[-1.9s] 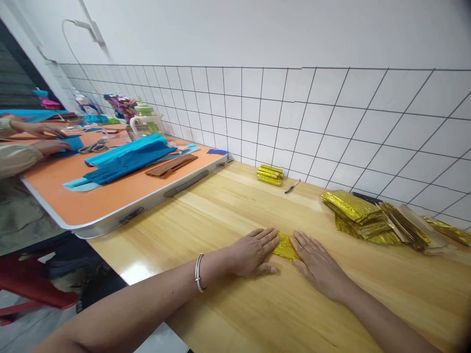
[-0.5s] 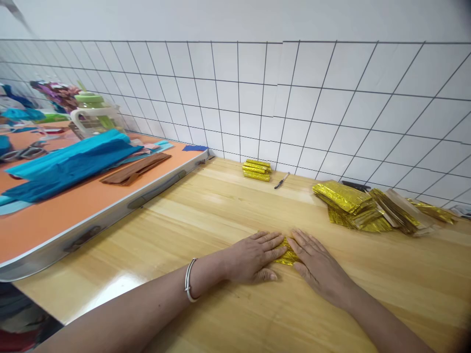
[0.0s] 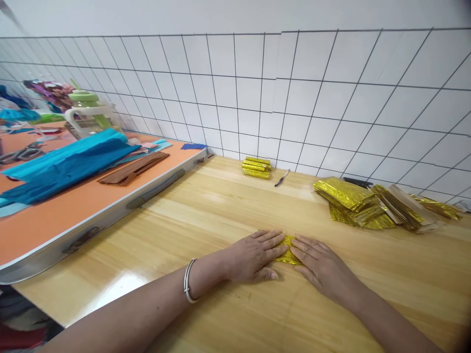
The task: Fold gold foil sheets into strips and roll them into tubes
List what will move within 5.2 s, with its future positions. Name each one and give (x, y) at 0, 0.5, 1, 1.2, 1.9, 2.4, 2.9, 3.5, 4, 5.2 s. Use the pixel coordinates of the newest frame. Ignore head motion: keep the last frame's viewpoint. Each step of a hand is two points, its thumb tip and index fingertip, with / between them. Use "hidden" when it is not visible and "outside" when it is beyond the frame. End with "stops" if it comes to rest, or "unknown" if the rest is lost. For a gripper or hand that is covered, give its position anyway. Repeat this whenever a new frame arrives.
right hand: (299, 266)/(289, 248) (308, 266)/(292, 256) (303, 264)/(287, 252) (304, 263)/(287, 252) (302, 261)/(291, 256) (319, 266)/(305, 261) (316, 267)/(305, 262) (316, 269)/(305, 263) (321, 264)/(309, 259) (307, 233)/(297, 232)

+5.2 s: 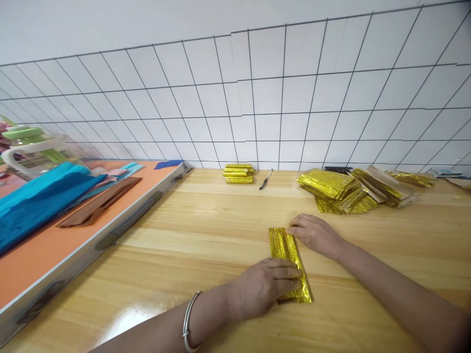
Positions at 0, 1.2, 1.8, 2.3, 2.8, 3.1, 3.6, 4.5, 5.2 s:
left hand: (289, 298)/(305, 291) outside/(303, 305) (301, 343)/(312, 300) outside/(309, 297) (289, 313)/(305, 289) (292, 321)/(305, 289) (298, 283)/(306, 269) (307, 340)/(317, 300) outside/(316, 307)
right hand: (297, 232)/(287, 232) (286, 262)/(273, 237) (285, 263)/(273, 237) (272, 242)/(264, 223) (254, 243)/(247, 223) (255, 234)/(248, 224) (256, 235)/(249, 225) (257, 233)/(249, 224) (254, 226)/(253, 221)

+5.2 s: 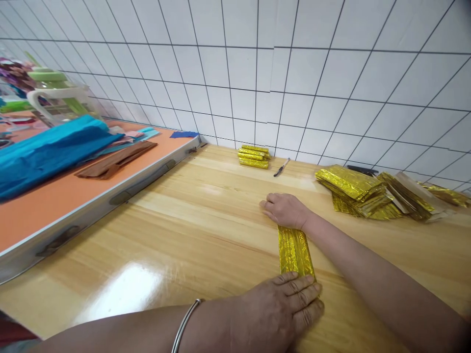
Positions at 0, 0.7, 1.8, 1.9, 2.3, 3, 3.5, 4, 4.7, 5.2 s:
folded gold foil sheet: (295, 254) (292, 249) (298, 260) (298, 259) (297, 260) (298, 255) (297, 258) (297, 257) (298, 271) (297, 271)
left hand: outside/(325, 305) (304, 345)/(323, 305) (296, 335)/(310, 291) (296, 334)/(311, 291) (295, 332)/(312, 296) (292, 340)/(312, 297) (294, 265)/(295, 251) (287, 294)/(294, 248) (280, 302)/(294, 257) (282, 304)/(293, 276)
right hand: (265, 211)/(264, 207) (300, 283)/(282, 251) (294, 253)/(281, 227) (294, 254)/(281, 227) (294, 252)/(282, 226) (315, 286)/(298, 228) unknown

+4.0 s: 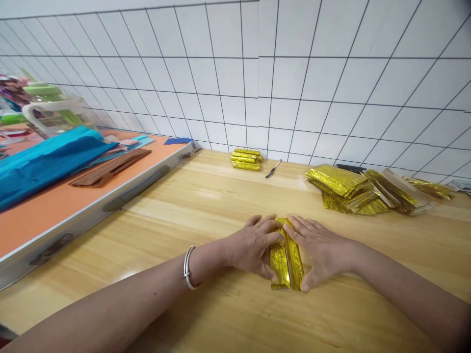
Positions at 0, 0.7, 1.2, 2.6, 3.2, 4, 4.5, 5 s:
folded gold foil sheet: (286, 253) (285, 266) (285, 266) (283, 265) (283, 266) (284, 264) stops
left hand: (275, 289)/(283, 245) (268, 297)/(281, 253) (269, 297)/(281, 271) (264, 305)/(269, 294) (270, 306)/(272, 303) (275, 304)/(284, 299) (277, 299)/(281, 297) (277, 290)/(271, 297)
right hand: (304, 290)/(285, 225) (314, 267)/(298, 236) (308, 307)/(291, 293) (308, 306)/(295, 298) (302, 312)/(289, 306) (298, 308)/(292, 306) (297, 302)/(294, 311) (298, 298)/(300, 308)

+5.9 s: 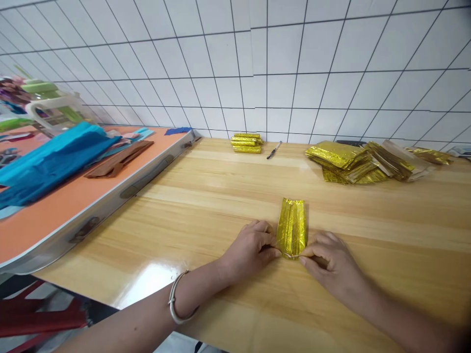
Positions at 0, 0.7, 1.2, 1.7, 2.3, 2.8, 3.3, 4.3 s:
left hand: (281, 251)/(280, 253) (279, 248)/(276, 251) (278, 247)/(274, 251) (279, 248)/(280, 248) (297, 286)/(295, 261) (301, 284)/(296, 273) (301, 282)/(299, 267) (302, 285)/(296, 278)
right hand: (304, 257)/(303, 262) (306, 255)/(308, 258) (305, 250)/(313, 259) (304, 249)/(310, 249) (306, 249)/(309, 252) (309, 256)/(313, 260) (311, 254)/(316, 261) (322, 271)/(304, 259)

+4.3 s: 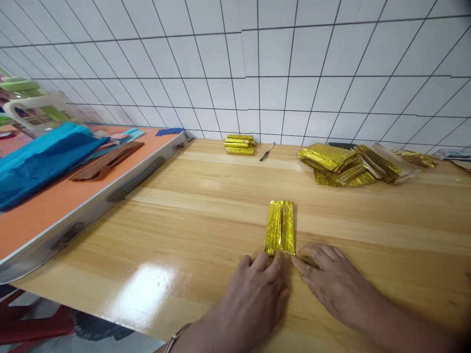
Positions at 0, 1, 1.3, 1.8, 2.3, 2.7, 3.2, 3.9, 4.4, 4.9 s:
folded gold foil sheet: (281, 227) (280, 228) (281, 228) (281, 228) (287, 237) (296, 248) (284, 258) (267, 263) (264, 238) (265, 236)
left hand: (288, 290)/(284, 282) (287, 311)/(288, 263) (287, 312)/(284, 259) (288, 310)/(279, 256) (282, 296)/(277, 255) (276, 275)/(275, 257) (258, 231)/(272, 227) (259, 231)/(268, 226) (252, 227)/(261, 215) (259, 242)/(261, 211)
right hand: (309, 275)/(292, 262) (311, 290)/(290, 270) (309, 290)/(290, 271) (300, 285)/(284, 262) (302, 311)/(285, 285) (311, 302)/(291, 279) (318, 281)/(306, 267) (280, 253)/(270, 230) (278, 236)/(267, 217) (279, 230)/(264, 211)

